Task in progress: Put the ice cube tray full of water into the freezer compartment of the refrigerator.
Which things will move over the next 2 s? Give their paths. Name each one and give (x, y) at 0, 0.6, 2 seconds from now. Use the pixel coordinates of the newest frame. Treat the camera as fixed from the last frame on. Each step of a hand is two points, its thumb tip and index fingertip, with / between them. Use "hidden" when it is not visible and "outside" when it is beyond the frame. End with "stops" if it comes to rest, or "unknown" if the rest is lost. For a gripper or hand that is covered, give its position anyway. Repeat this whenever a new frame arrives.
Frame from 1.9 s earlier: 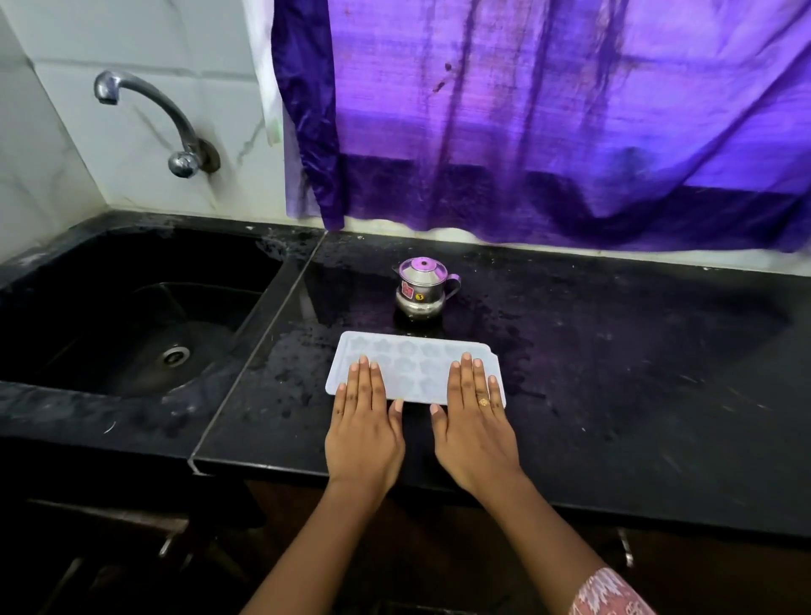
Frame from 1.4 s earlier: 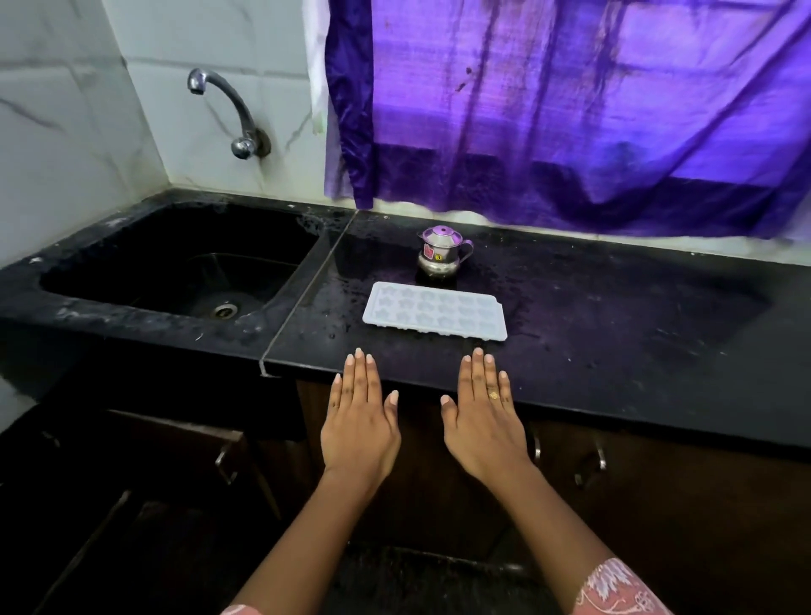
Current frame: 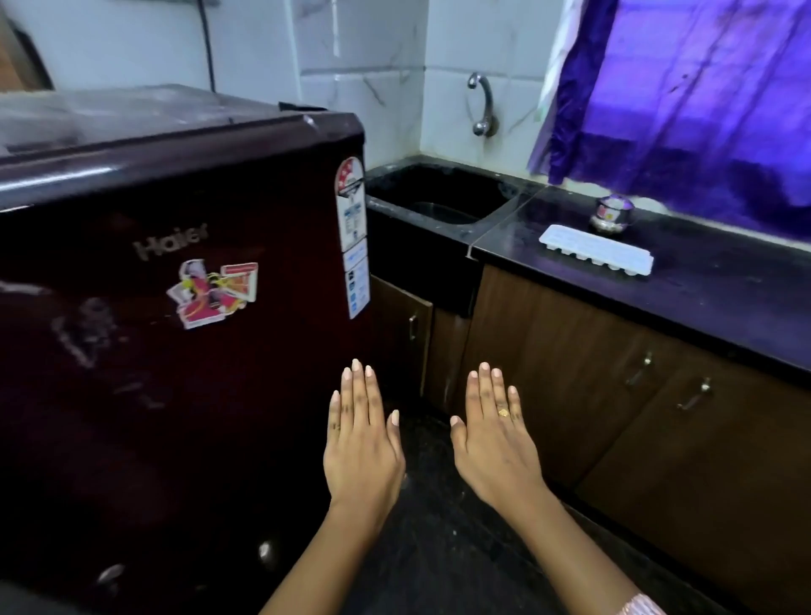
left hand: (389, 412)/(360, 376) (167, 491)/(95, 441) outside
right hand: (459, 407)/(479, 363) (209, 486)/(244, 403) outside

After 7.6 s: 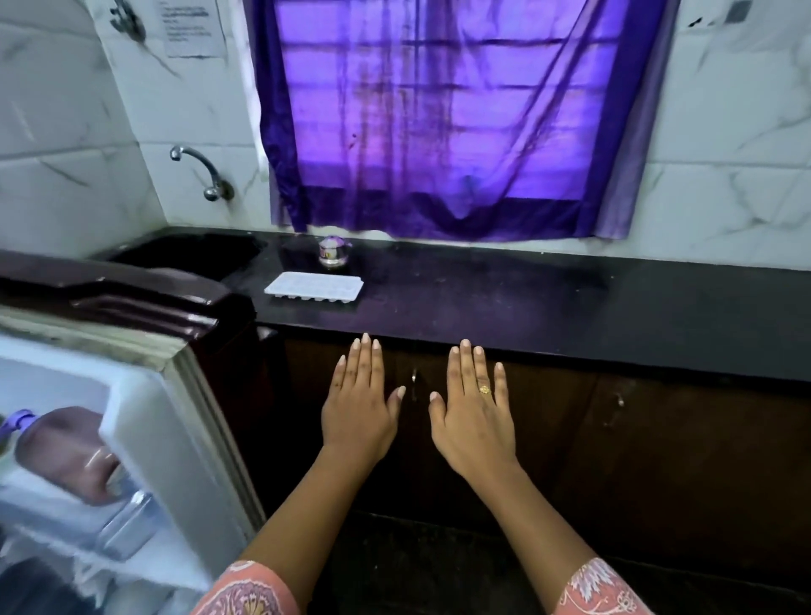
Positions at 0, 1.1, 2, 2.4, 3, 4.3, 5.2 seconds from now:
white ice cube tray: (314, 287) (314, 287) (322, 284) (320, 285) (327, 285) (360, 283) (399, 311)
left hand: (397, 365)/(370, 322) (352, 272)/(327, 255) (305, 272)/(287, 271) (300, 272)/(284, 269) (314, 279)/(287, 274) (352, 290)/(316, 270) (398, 324)/(348, 300)
right hand: (437, 387)/(458, 339) (397, 267)/(404, 249) (347, 282)/(361, 269) (343, 283)/(355, 272) (355, 284)/(362, 273) (399, 282)/(396, 267) (446, 305)/(437, 291)

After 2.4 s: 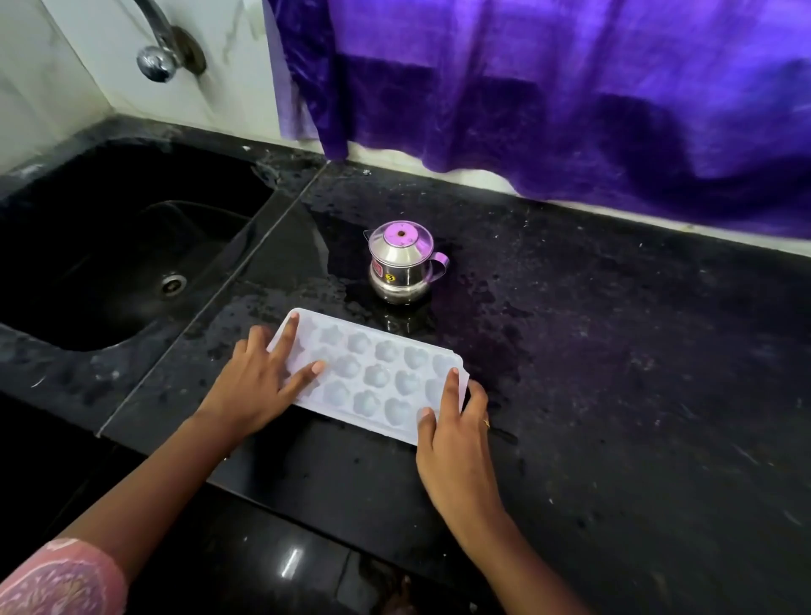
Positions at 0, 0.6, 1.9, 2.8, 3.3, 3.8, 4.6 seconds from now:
white ice cube tray: (369, 375) (384, 372) (470, 425) outside outside outside hidden
left hand: (322, 366)/(290, 311) (353, 405)/(298, 320) (458, 509)/(359, 379) outside outside unknown
right hand: (424, 404)/(452, 358) (451, 393)/(468, 349) (575, 442)/(567, 382) outside/(733, 585) outside outside unknown

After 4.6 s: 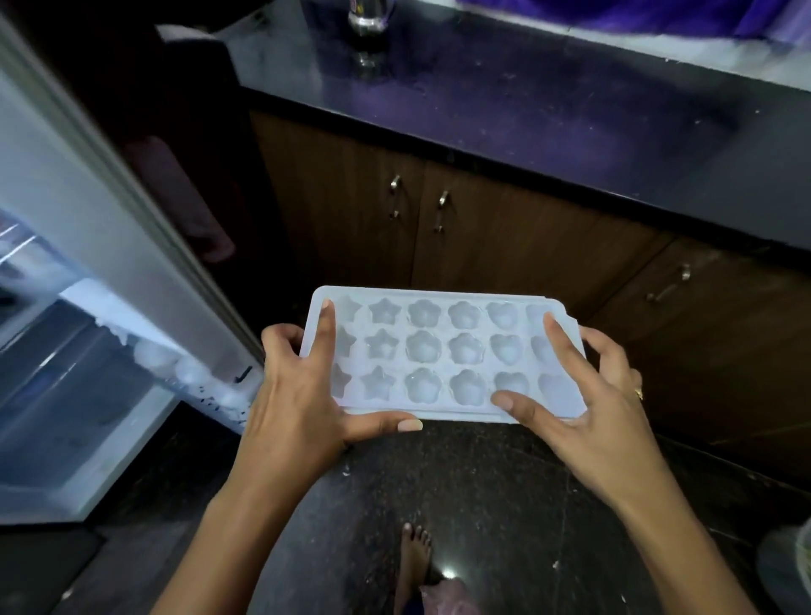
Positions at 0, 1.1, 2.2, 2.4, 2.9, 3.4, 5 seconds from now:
white ice cube tray: (444, 353) outside outside outside outside outside outside
left hand: (423, 432)/(326, 288) outside outside outside outside outside outside
right hand: (504, 407)/(548, 307) outside/(102, 413) outside outside outside outside outside

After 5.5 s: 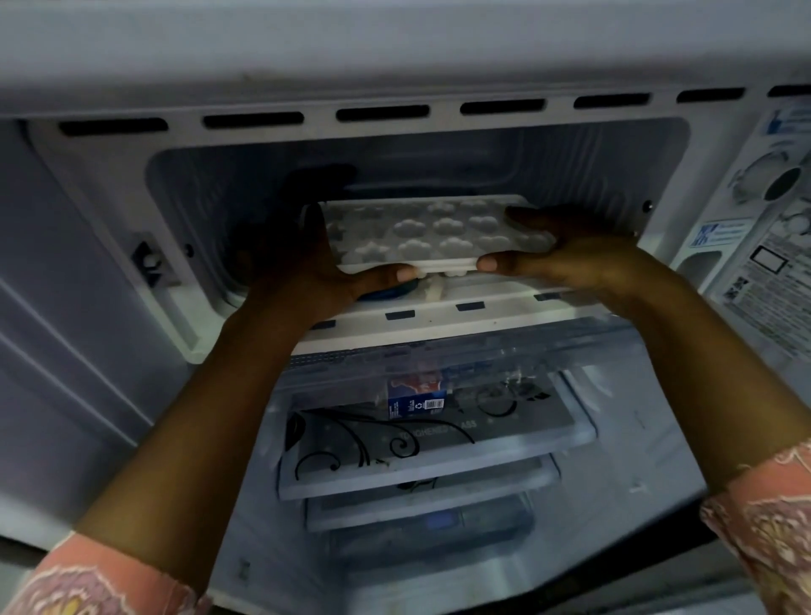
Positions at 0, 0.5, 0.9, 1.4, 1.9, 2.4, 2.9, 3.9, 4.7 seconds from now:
right hand: (480, 253)/(500, 202) (489, 242)/(505, 197) (494, 234)/(515, 175) (479, 345)/(528, 251) outside/(711, 472) unknown

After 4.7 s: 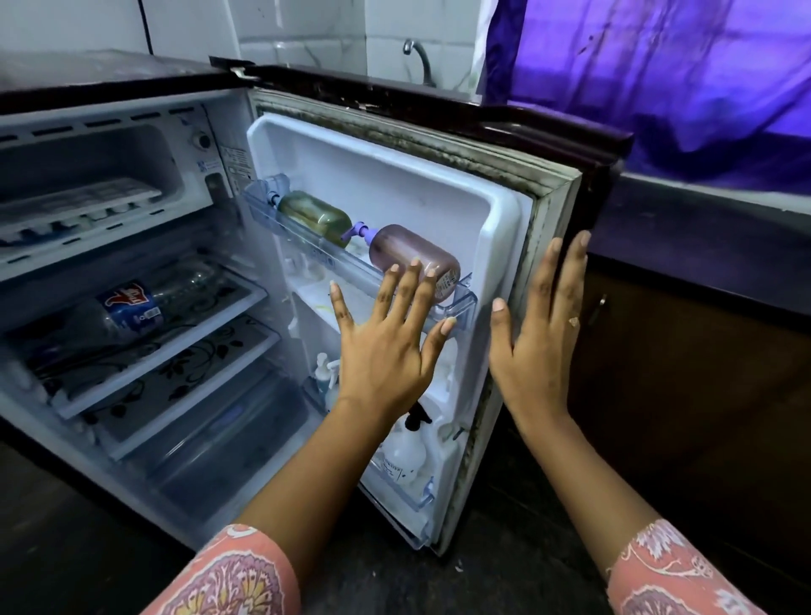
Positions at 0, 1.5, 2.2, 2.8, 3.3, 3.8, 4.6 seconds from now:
maroon refrigerator door: (399, 292) (265, 354) (206, 319) (181, 285) (174, 283) (171, 279) (166, 279)
left hand: (451, 314)/(429, 272) (192, 459)/(84, 409) (121, 467)/outside (88, 461)/outside (50, 423)/outside (28, 414)/outside (17, 409)/outside
right hand: (502, 292)/(561, 240) (257, 429)/(285, 363) (127, 469)/(120, 376) (55, 450)/outside (11, 445)/outside outside outside

